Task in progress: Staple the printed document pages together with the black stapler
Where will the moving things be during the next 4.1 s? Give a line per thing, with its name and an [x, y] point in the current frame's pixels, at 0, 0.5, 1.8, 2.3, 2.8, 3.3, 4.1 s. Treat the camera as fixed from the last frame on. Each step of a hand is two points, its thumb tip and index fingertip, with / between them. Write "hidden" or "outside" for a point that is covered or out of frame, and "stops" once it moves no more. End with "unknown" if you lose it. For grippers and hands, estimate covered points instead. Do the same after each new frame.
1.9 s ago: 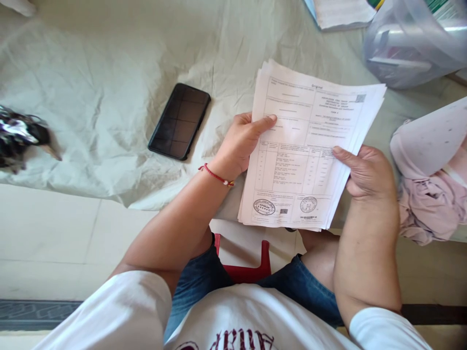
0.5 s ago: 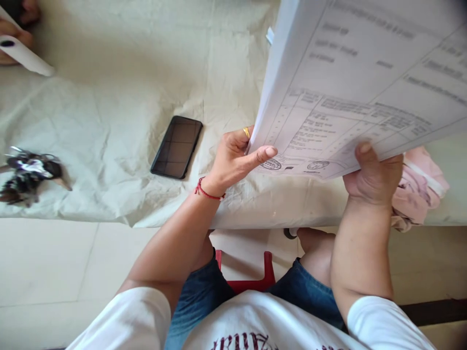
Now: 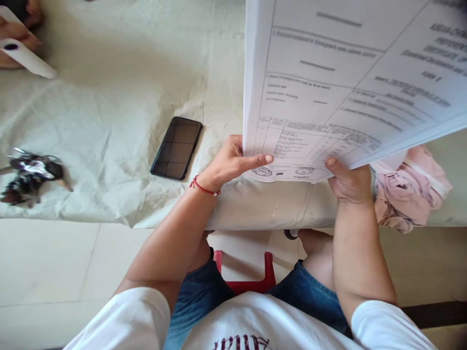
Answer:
stack of printed document pages: [336, 92] [331, 101] [300, 102] [278, 99] [285, 101] [278, 99] [266, 102]
left hand: [282, 162]/[276, 152] [278, 178]/[279, 158] [278, 152]/[272, 141] [263, 141]/[258, 130] [258, 138]/[260, 137] [247, 128]/[248, 130] [245, 128]/[241, 129]
right hand: [321, 159]/[340, 126] [323, 170]/[337, 132] [316, 147]/[305, 142] [312, 172]/[310, 180] [318, 174]/[319, 184] [312, 172]/[313, 181] [311, 171]/[311, 178]

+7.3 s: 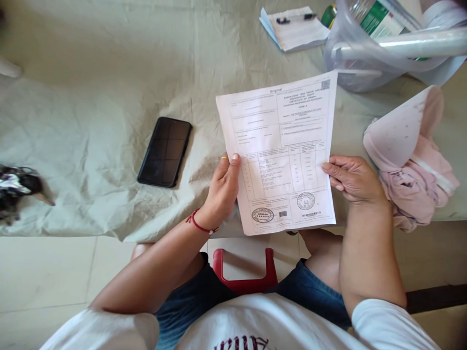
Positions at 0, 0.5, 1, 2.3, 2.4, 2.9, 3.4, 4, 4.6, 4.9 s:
stack of printed document pages: [281, 154] [279, 158] [280, 161] [293, 181] [295, 182] [286, 189] [287, 204] [294, 223] [300, 223] [300, 227]
left hand: [246, 153]/[248, 161] [248, 153]/[254, 151] [256, 159]/[260, 158] [269, 173]/[274, 170] [270, 173]/[275, 173] [258, 161]/[249, 175] [256, 174]/[246, 188] [266, 183]/[257, 199] [289, 190]/[277, 204] [286, 188]/[273, 204]
right hand: [320, 166]/[320, 172] [319, 170]/[320, 177] [323, 169]/[324, 178] [317, 176]/[310, 166] [319, 176]/[311, 167] [312, 176]/[304, 169] [315, 173]/[310, 170] [316, 157]/[310, 152] [285, 184]/[275, 178] [285, 182]/[278, 184]

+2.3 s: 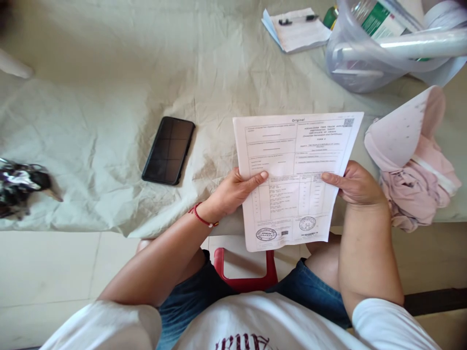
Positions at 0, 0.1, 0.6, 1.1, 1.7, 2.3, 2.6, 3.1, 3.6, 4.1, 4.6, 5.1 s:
stack of printed document pages: [293, 180] [295, 181] [286, 188] [287, 203] [295, 221] [300, 221] [300, 225] [299, 230] [287, 231] [286, 233] [287, 236] [279, 222]
left hand: [270, 171]/[275, 168] [271, 172]/[275, 172] [259, 160]/[250, 174] [257, 172]/[248, 187] [267, 182]/[258, 197] [289, 189]/[278, 202] [286, 186]/[273, 202] [274, 182]/[273, 193] [266, 176]/[266, 182] [268, 175]/[262, 183] [268, 183]/[265, 191] [260, 176]/[256, 184]
right hand: [318, 175]/[310, 166] [320, 176]/[312, 166] [312, 175]/[304, 168] [315, 172]/[310, 169] [316, 156]/[311, 152] [286, 182]/[275, 177] [286, 181]/[278, 183] [281, 178]/[284, 189] [281, 177]/[283, 188] [281, 178]/[283, 188] [281, 183]/[282, 191] [302, 183]/[301, 189]

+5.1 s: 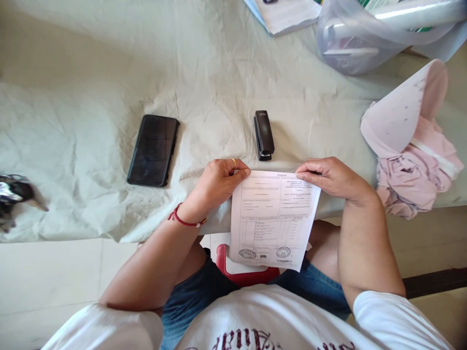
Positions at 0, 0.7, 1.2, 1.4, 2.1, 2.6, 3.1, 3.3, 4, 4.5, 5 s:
stack of printed document pages: [273, 218] [275, 216] [276, 213] [278, 211] [282, 206] [285, 208] [282, 214] [282, 206] [283, 205] [296, 204] [289, 192]
left hand: [251, 172]/[248, 180] [240, 168]/[242, 174] [239, 166]/[240, 174] [236, 164]/[239, 171] [240, 164]/[243, 174] [241, 162]/[247, 169] [241, 159]/[246, 168] [240, 159]/[245, 167] [240, 159]/[245, 167] [266, 162]/[264, 168] [274, 172]/[278, 168]
right hand: [296, 176]/[295, 182] [303, 162]/[305, 170] [305, 158]/[308, 165] [307, 157]/[306, 160] [306, 156]/[313, 159] [308, 157]/[309, 145] [314, 153]/[312, 149] [312, 155]/[316, 153] [313, 156]/[321, 162] [329, 154]/[324, 152] [330, 142]/[327, 143]

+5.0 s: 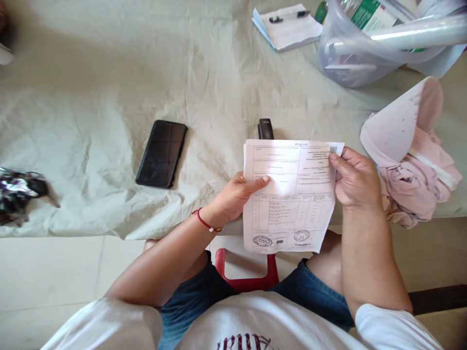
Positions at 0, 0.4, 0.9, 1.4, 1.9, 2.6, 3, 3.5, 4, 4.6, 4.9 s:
stack of printed document pages: [290, 196] [291, 199] [295, 219] [295, 220] [296, 214] [282, 224] [284, 213] [289, 216] [296, 216] [294, 204] [298, 203]
left hand: [275, 177]/[279, 174] [275, 182]/[280, 175] [290, 203]/[291, 195] [294, 194]/[292, 203] [296, 200]/[288, 217] [280, 192]/[280, 208] [267, 188]/[277, 195] [267, 182]/[276, 187] [260, 177]/[271, 178] [264, 178]/[271, 179] [270, 190]/[278, 192]
right hand: [329, 150]/[327, 151] [319, 158]/[322, 149] [291, 163]/[278, 165] [284, 170]/[274, 177] [286, 175]/[279, 182] [280, 169]/[280, 174] [306, 166]/[307, 171] [315, 155]/[315, 155] [322, 157]/[326, 152] [317, 183]/[320, 184] [321, 182]/[325, 183]

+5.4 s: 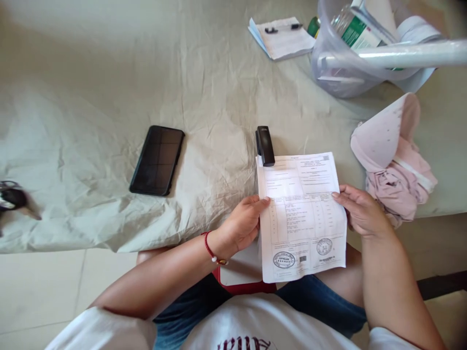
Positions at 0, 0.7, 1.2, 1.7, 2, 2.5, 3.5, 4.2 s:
stack of printed document pages: [301, 216] [346, 228] [279, 177] [268, 180] [249, 170] [259, 167] [301, 202] [295, 193]
left hand: [274, 197]/[282, 202] [296, 228]/[291, 229] [242, 168]/[246, 173] [239, 169]/[236, 166] [222, 172]/[222, 159] [231, 179]/[228, 171] [262, 183]/[261, 178] [259, 177]/[261, 171]
right hand: [327, 193]/[328, 195] [369, 247]/[369, 232] [306, 184]/[309, 177] [359, 189]/[368, 181] [350, 176]/[356, 168] [334, 190]/[337, 182] [331, 212]/[331, 204] [329, 205]/[332, 205]

